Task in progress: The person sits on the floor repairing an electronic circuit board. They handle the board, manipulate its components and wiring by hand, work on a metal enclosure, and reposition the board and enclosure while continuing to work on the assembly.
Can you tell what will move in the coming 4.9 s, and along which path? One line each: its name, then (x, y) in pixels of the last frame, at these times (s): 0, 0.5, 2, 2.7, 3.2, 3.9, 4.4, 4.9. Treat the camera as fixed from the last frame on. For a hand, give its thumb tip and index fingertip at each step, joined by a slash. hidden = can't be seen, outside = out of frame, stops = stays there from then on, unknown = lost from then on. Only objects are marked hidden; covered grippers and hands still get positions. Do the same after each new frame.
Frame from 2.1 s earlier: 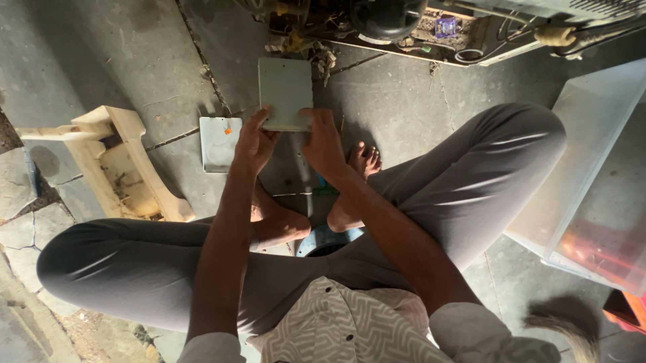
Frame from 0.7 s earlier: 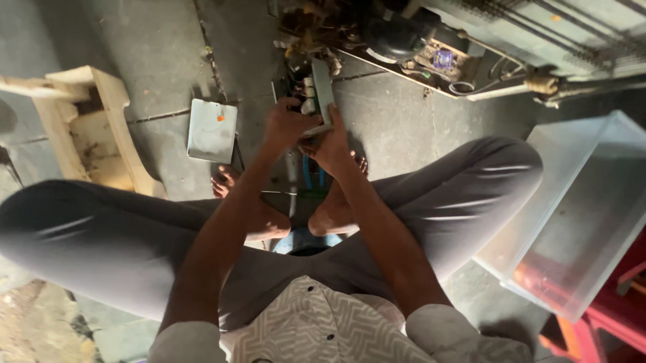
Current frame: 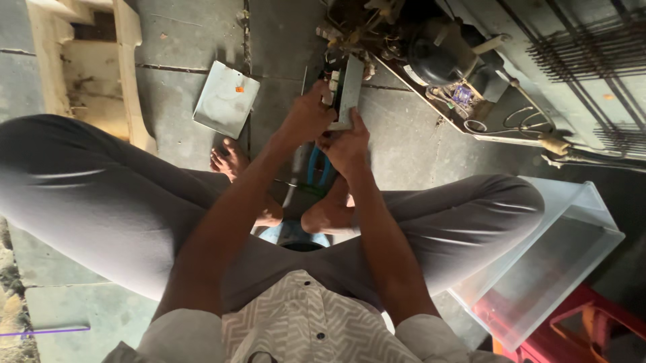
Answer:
gray metal enclosure with circuit board: (336, 93) (333, 89) (310, 79) stops
left hand: (330, 111)/(324, 98) (324, 109)/(320, 110) (287, 96)/(286, 103) (285, 96)/(276, 105) (286, 101)/(278, 101) (300, 98)/(294, 99) (293, 98)/(288, 100) (295, 100)/(284, 103)
right hand: (356, 110)/(334, 115) (342, 108)/(327, 109) (288, 117)/(317, 93) stops

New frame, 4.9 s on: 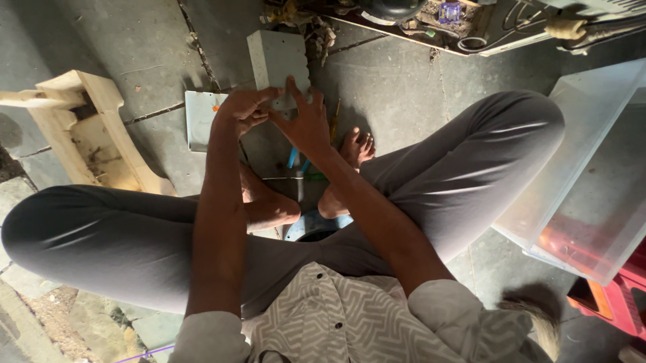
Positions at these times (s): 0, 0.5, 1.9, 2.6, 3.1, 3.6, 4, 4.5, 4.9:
gray metal enclosure with circuit board: (280, 69) (278, 69) (290, 63) (291, 60) (291, 60) (290, 61) (292, 66) (293, 64) (308, 55)
yellow screwdriver: (335, 119) (335, 119) (339, 104) (311, 101) (308, 102) (303, 102) (302, 108) (332, 80) hidden
left hand: (278, 93)/(270, 100) (274, 93)/(264, 91) (293, 81)/(289, 81) (293, 78)/(288, 82) (295, 79)/(288, 85) (292, 81)/(286, 84) (291, 89)/(288, 86) (302, 81)/(292, 83) (302, 68)/(310, 73)
right hand: (271, 115)/(291, 77) (270, 116)/(289, 77) (331, 104)/(340, 98) (315, 106)/(318, 97) (313, 103)/(315, 97) (305, 99)/(308, 103) (306, 108)/(308, 107) (331, 85)/(334, 71) (311, 92)/(332, 62)

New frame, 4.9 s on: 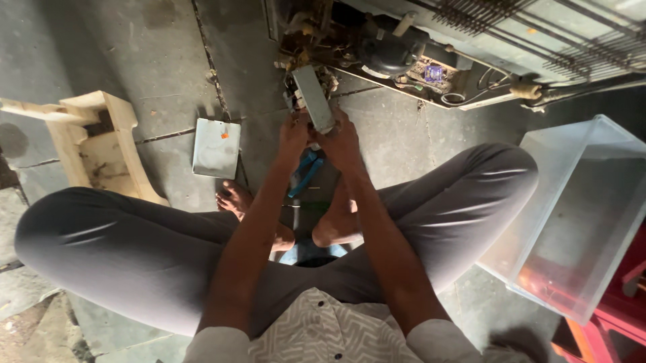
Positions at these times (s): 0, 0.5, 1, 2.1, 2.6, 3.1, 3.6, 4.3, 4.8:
gray metal enclosure with circuit board: (311, 99) (319, 98) (316, 97) (292, 108) (290, 117) (293, 116) (291, 118) (291, 120) (291, 123)
yellow screwdriver: hidden hidden hidden hidden hidden hidden (350, 138) (347, 120) (347, 120)
left hand: (305, 109)/(311, 114) (315, 110)/(312, 110) (285, 97)/(308, 98) (307, 113)/(301, 121) (306, 131)/(293, 125) (293, 128)/(284, 115) (291, 137)/(263, 120) stops
right hand: (312, 130)/(332, 106) (330, 129)/(339, 107) (339, 130)/(340, 119) (311, 131)/(309, 143) (297, 152)/(304, 151) (320, 135)/(326, 130) (340, 131)/(341, 130) (310, 120)/(326, 112) (298, 131)/(306, 126)

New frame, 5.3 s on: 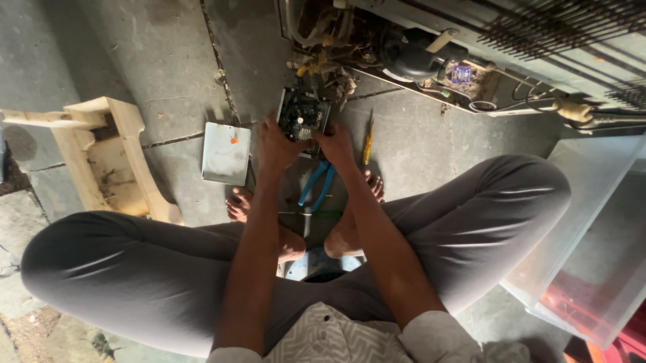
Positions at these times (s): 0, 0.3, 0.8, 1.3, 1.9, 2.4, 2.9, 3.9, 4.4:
left hand: (311, 143)/(273, 110) (318, 133)/(270, 102) (317, 133)/(271, 101) (317, 133)/(277, 104) (321, 135)/(279, 107) (325, 132)/(281, 111) (325, 134)/(282, 110) (324, 140)/(286, 110) (324, 143)/(289, 112)
right hand: (313, 129)/(320, 125) (319, 127)/(319, 122) (321, 126)/(335, 102) (328, 114)/(329, 102) (326, 119)/(328, 108) (323, 128)/(325, 103) (329, 120)/(329, 101) (332, 115)/(334, 112) (331, 116)/(331, 104)

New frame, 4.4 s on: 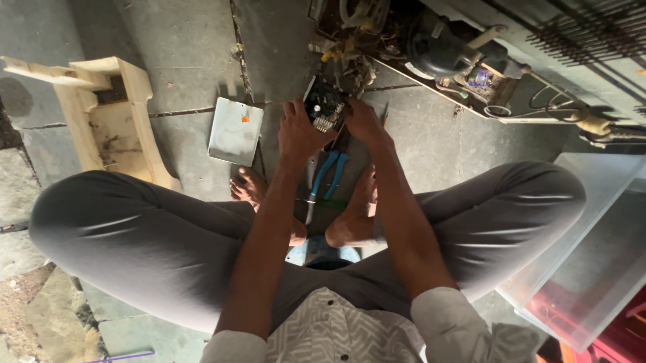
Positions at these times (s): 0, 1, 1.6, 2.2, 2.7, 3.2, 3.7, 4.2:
gray metal enclosure with circuit board: (324, 108) (317, 106) (317, 104) (326, 106) (332, 103) stops
left hand: (333, 132)/(301, 97) (328, 129)/(292, 94) (334, 127)/(288, 99) (341, 128)/(295, 99) (345, 129)/(302, 98) stops

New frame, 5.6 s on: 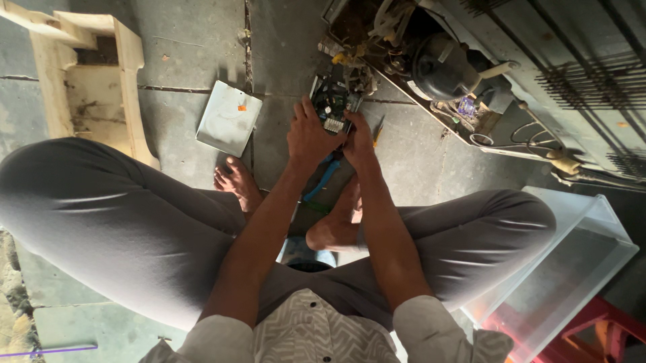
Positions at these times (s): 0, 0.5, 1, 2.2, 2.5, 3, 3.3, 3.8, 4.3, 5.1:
left hand: (342, 134)/(303, 95) (342, 135)/(303, 96) (343, 135)/(302, 95) (343, 130)/(302, 93) (343, 104)/(303, 82) (348, 87)/(352, 50) (351, 98)/(360, 33) (350, 93)/(361, 41) (350, 93)/(358, 43) (351, 95)/(357, 48)
right hand: (348, 108)/(346, 105) (348, 109)/(345, 102) (348, 109)/(344, 101) (348, 106)/(345, 96) (350, 104)/(351, 87) (348, 105)/(351, 83) (351, 109)/(353, 88) (352, 111)/(349, 92) (354, 106)/(359, 87) (355, 93)/(361, 85)

